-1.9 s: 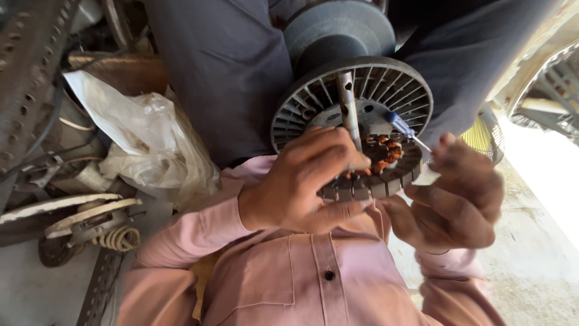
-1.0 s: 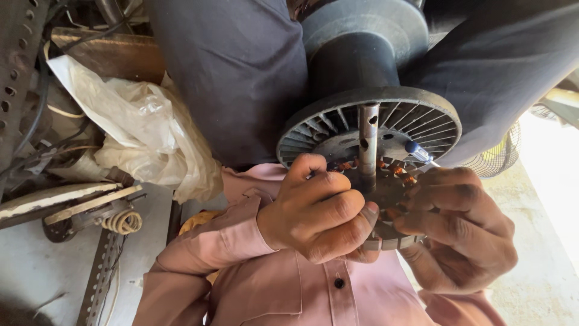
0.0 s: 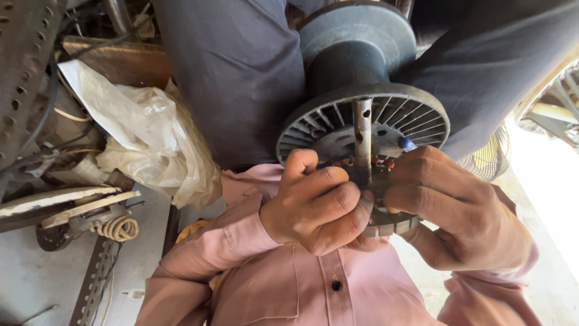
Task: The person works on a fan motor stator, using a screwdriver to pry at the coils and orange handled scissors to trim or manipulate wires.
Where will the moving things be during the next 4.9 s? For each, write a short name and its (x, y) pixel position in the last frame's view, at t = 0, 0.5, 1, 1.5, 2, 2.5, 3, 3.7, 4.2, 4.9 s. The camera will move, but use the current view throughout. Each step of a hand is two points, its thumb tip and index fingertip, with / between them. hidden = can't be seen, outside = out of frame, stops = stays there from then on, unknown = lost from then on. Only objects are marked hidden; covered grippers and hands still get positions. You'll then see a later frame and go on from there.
fan motor stator with copper coils and shaft: (365, 195) (376, 199) (381, 202) (384, 206) (396, 212) (388, 205) (396, 212) (397, 208) (395, 213) (391, 201)
blue-handled screwdriver: (410, 147) (410, 147) (410, 147) (410, 147) (467, 172) (446, 289) (421, 267) (418, 266) (391, 269) (496, 274)
left hand: (382, 234)/(364, 203) (380, 233)/(390, 208) (384, 228)/(396, 204) (386, 224)/(395, 205) (392, 222)/(393, 204) (389, 213)/(389, 198) (393, 223)/(393, 202) (394, 215)/(395, 198) (389, 219)/(394, 196) (387, 209)/(386, 190)
right hand: (379, 226)/(386, 205) (375, 223)/(408, 233) (392, 204)/(394, 209) (379, 202)/(388, 208) (461, 179)/(468, 174) (431, 273)/(433, 252) (418, 248)/(421, 239) (416, 241)/(411, 240) (395, 229)/(393, 247) (464, 247)/(492, 237)

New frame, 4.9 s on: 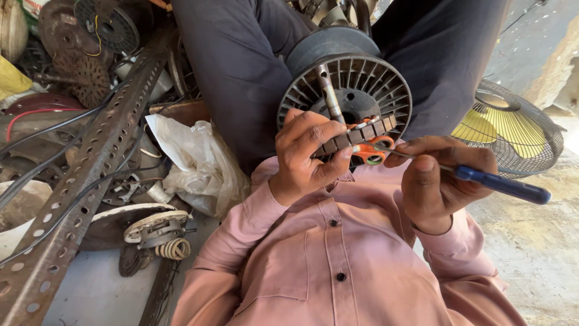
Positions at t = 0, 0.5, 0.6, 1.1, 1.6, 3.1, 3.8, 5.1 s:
fan motor stator with copper coils and shaft: (351, 136) (354, 141) (354, 140) (353, 140) (354, 139) (350, 141) (352, 154) (355, 147)
blue-handled screwdriver: (460, 172) (434, 195) (462, 185) (457, 188) (463, 183) (463, 192) (447, 92) (438, 106)
left hand: (352, 145)/(343, 127) (353, 147)/(346, 126) (352, 147)/(345, 126) (351, 146)/(343, 123) (352, 144)/(343, 122) (347, 147)/(339, 122) (346, 168)/(343, 144) (349, 165)/(337, 137)
right hand: (426, 159)/(453, 147) (386, 157)/(402, 160) (397, 151)/(409, 152) (397, 161)/(419, 162) (407, 165)/(418, 142) (404, 166)/(433, 139) (403, 101)/(401, 104) (418, 116)/(425, 121)

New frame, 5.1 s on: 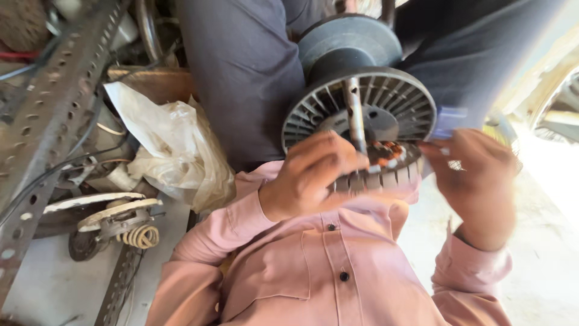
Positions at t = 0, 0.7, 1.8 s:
fan motor stator with copper coils and shaft: (369, 166) (374, 146) (373, 158)
blue-handled screwdriver: (448, 131) (407, 97) (407, 97)
left hand: (372, 192)/(365, 160) (323, 184)/(316, 173) (362, 176)/(363, 150)
right hand: (438, 144)/(445, 150) (384, 196)/(384, 183) (393, 168)/(394, 172)

